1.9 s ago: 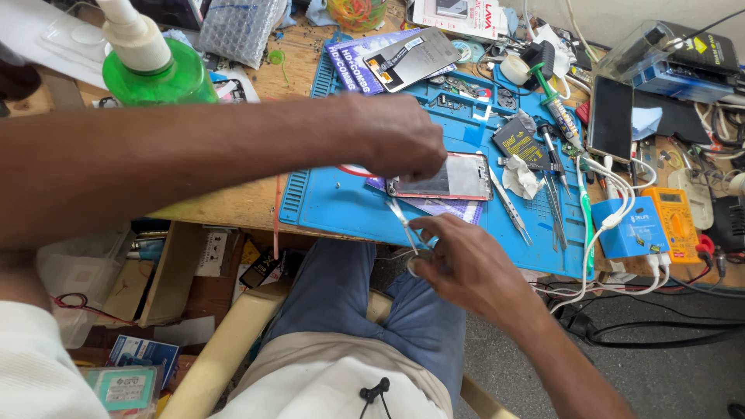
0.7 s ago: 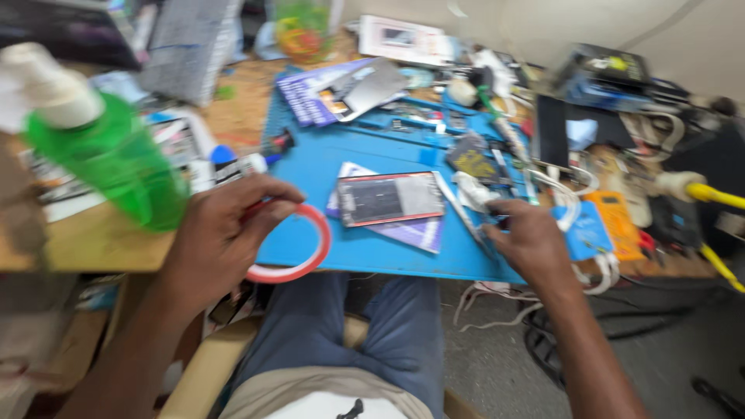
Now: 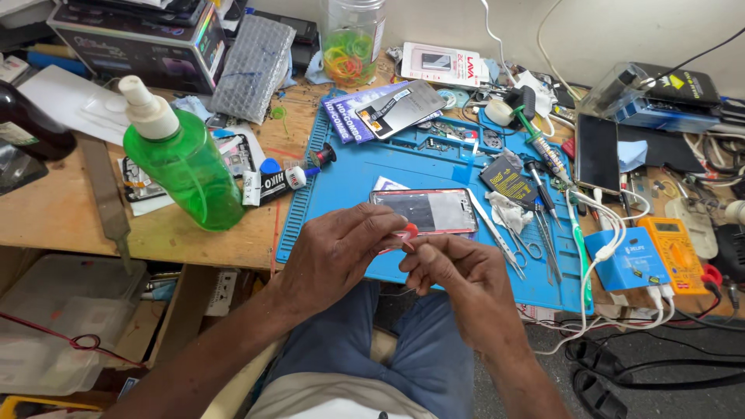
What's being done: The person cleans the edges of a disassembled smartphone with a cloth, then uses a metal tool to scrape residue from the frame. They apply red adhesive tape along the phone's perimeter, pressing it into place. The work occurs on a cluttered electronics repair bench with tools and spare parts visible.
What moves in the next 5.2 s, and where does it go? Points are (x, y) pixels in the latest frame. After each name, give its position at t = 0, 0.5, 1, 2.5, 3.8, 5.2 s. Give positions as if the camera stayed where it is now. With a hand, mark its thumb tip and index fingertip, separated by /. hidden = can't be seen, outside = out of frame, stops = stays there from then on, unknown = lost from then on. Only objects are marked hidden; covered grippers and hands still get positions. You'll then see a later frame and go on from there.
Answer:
red adhesive tape roll: (396, 237) (384, 241) (321, 231) (340, 229) (336, 218) (336, 224)
red-edged smartphone frame: (424, 212) (424, 212) (414, 206) (412, 229) (418, 232) (420, 230)
left hand: (398, 244)/(398, 220) (374, 257)/(388, 233) (322, 232)/(330, 207) (355, 208)/(357, 189) (360, 199)/(367, 201) (362, 201)/(364, 201)
right hand: (426, 250)/(407, 246) (431, 243)/(427, 252) (426, 236)/(421, 169) (403, 183)/(402, 191) (406, 185)/(414, 184) (403, 182)/(413, 181)

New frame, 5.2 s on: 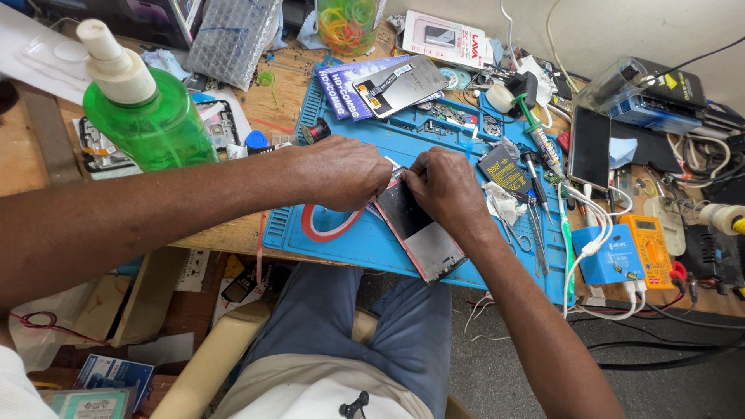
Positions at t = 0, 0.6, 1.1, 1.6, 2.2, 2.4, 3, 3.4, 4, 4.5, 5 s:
red adhesive tape roll: (333, 215) (332, 217) (331, 216) (326, 215) (309, 202) (329, 202) (328, 198) (323, 195) (322, 186) (331, 196) (338, 189)
red-edged smartphone frame: (419, 227) (420, 225) (397, 228) (409, 221) stops
small steel scissors: (516, 235) (516, 235) (516, 235) (516, 235) (516, 235) (516, 240) (518, 254) (511, 249) (532, 247) (542, 273) (403, 243)
left hand: (362, 192)/(364, 193) (360, 193)/(360, 193) (363, 191)/(364, 190) (361, 187)/(364, 188) (353, 175)/(351, 174) (362, 183)/(361, 185) (366, 183)/(372, 184) (361, 182)/(370, 183) (366, 177)/(376, 178) (368, 184)/(374, 192) (374, 184)/(378, 184)
right hand: (405, 176)/(414, 175) (427, 167)/(417, 160) (402, 209)/(379, 186) (479, 184)/(469, 158) (505, 241)/(504, 224) (511, 245)/(507, 226) (540, 265)/(523, 231) (533, 259)/(511, 224) (533, 272)/(520, 234) (528, 270)/(535, 217) (407, 252)/(406, 224)

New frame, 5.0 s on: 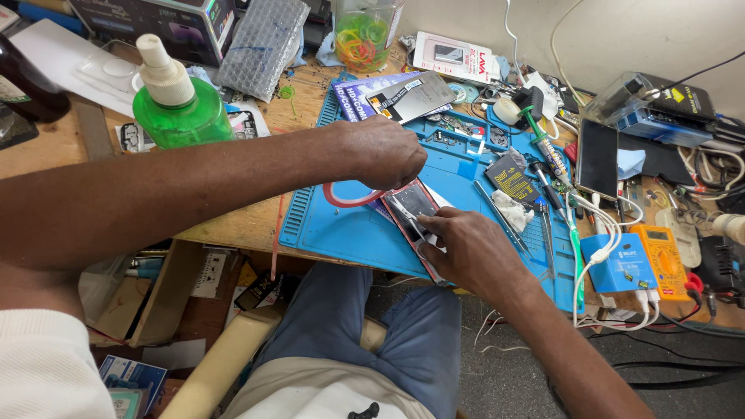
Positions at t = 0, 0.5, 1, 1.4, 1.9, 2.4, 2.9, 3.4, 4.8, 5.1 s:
red adhesive tape roll: (355, 187) (353, 186) (355, 185) (357, 185) (357, 186) (356, 185) (345, 173) (350, 124) (337, 156) (337, 156)
red-edged smartphone frame: (419, 221) (419, 221) (419, 221) (419, 221) (419, 221) (419, 221) (419, 221) (419, 221) (427, 234) (427, 234)
small steel scissors: (416, 223) (405, 218) (404, 217) (402, 216) (402, 216) (402, 215) (484, 194) (480, 208) (483, 221) (483, 221)
left hand: (389, 182)/(393, 183) (394, 174)/(388, 176) (397, 171)/(388, 173) (403, 170)/(396, 171) (401, 172)/(395, 170) (402, 169)/(395, 168) (384, 148)/(390, 148) (340, 101)/(360, 81) (391, 245)/(412, 175) (387, 246)/(402, 171)
right hand: (420, 245)/(419, 220) (414, 242)/(412, 218) (412, 242)/(412, 221) (410, 241)/(412, 224) (408, 240)/(409, 218) (405, 239)/(406, 220) (482, 219)/(491, 193) (471, 225)/(473, 202) (562, 274)/(553, 260) (567, 293)/(546, 277)

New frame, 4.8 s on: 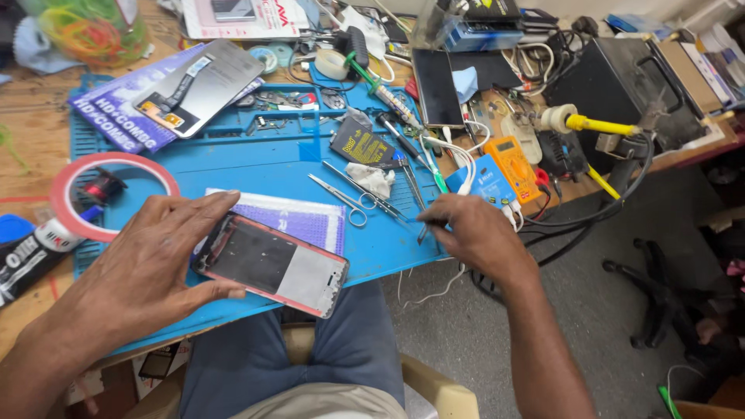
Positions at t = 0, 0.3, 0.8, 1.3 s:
red-edged smartphone frame: (271, 264) (265, 270) (243, 287) (243, 287)
left hand: (236, 292)/(227, 196) (230, 299)/(205, 202) (187, 314)/(142, 225) (212, 309)/(192, 225)
right hand: (431, 231)/(420, 219) (442, 244)/(422, 234) (449, 247)/(413, 233) (426, 245)/(417, 231)

